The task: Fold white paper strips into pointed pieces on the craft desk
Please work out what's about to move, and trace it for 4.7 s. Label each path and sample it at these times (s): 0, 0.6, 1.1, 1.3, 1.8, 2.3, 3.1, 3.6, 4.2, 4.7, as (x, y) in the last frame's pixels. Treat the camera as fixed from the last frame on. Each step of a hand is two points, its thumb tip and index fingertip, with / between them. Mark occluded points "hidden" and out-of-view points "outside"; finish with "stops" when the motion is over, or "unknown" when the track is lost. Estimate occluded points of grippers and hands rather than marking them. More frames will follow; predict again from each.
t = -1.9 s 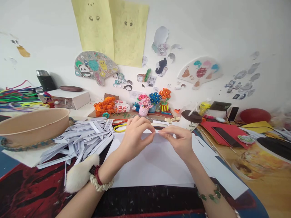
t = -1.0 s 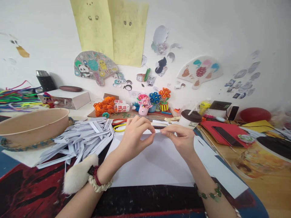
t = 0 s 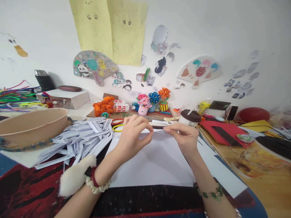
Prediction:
folded white paper piece: (156, 142) (157, 139) (158, 137) (158, 137) (158, 136) (161, 137) (162, 118) (144, 147) (142, 166) (142, 167)
left hand: (150, 132)/(152, 134) (149, 131)/(152, 134) (150, 132)/(152, 134) (148, 132)/(151, 134) (144, 130)/(146, 132) (144, 130)/(144, 133) (148, 123)/(150, 125) (139, 122)/(140, 128) (149, 140)/(149, 141) (148, 135)/(148, 137)
right hand: (166, 129)/(165, 131) (170, 127)/(169, 128) (173, 126)/(174, 126) (174, 126)/(174, 126) (179, 122)/(181, 122) (185, 120)/(187, 120) (172, 126)/(170, 125) (175, 117)/(179, 103) (156, 133)/(155, 137) (157, 133)/(155, 137)

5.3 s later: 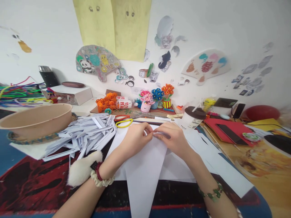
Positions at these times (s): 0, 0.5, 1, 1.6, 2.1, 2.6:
folded white paper piece: (144, 165) (145, 164) (145, 164) (149, 161) (152, 159) (159, 154)
right hand: (155, 133)/(155, 135) (156, 133)/(155, 137) (157, 133)/(155, 136) (160, 131)/(159, 135) (165, 128)/(164, 132) (173, 125)/(173, 129)

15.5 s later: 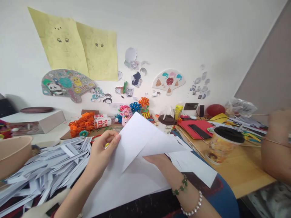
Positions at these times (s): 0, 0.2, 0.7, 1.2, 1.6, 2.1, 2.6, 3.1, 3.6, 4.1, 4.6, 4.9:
folded white paper piece: (142, 138) (139, 152) (131, 160) (133, 158) (129, 163) (129, 163) (129, 161) (128, 160) (130, 159) (130, 159) (130, 158) (132, 156)
left hand: (122, 135)/(118, 140) (122, 138)/(119, 144) (121, 145)/(120, 148) (117, 153)/(117, 154) (125, 145)/(126, 146) (128, 145)/(127, 148) (126, 146)/(125, 148) (125, 145)/(124, 149) (126, 145)/(124, 148) (124, 146)/(124, 149) stops

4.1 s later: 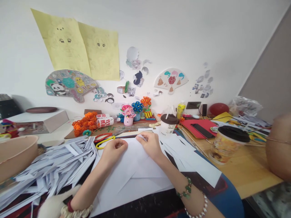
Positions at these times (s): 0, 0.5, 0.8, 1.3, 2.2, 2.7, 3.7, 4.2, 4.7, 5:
folded white paper piece: (133, 158) (133, 157) (135, 155) (139, 152) (141, 146) (135, 153) (130, 158) (131, 160) stops
left hand: (128, 145)/(127, 148) (127, 145)/(125, 148) (127, 145)/(125, 148) (126, 146)/(124, 148) (113, 143)/(112, 147) (125, 142)/(123, 147) (128, 145)/(126, 148) (130, 145)/(128, 147) (130, 146)/(129, 149) (132, 146)/(130, 149)
right hand: (137, 137)/(136, 140) (139, 135)/(137, 138) (142, 133)/(141, 135) (146, 130)/(145, 133) (151, 126)/(151, 129) (143, 131)/(141, 131) (129, 143)/(130, 146) stops

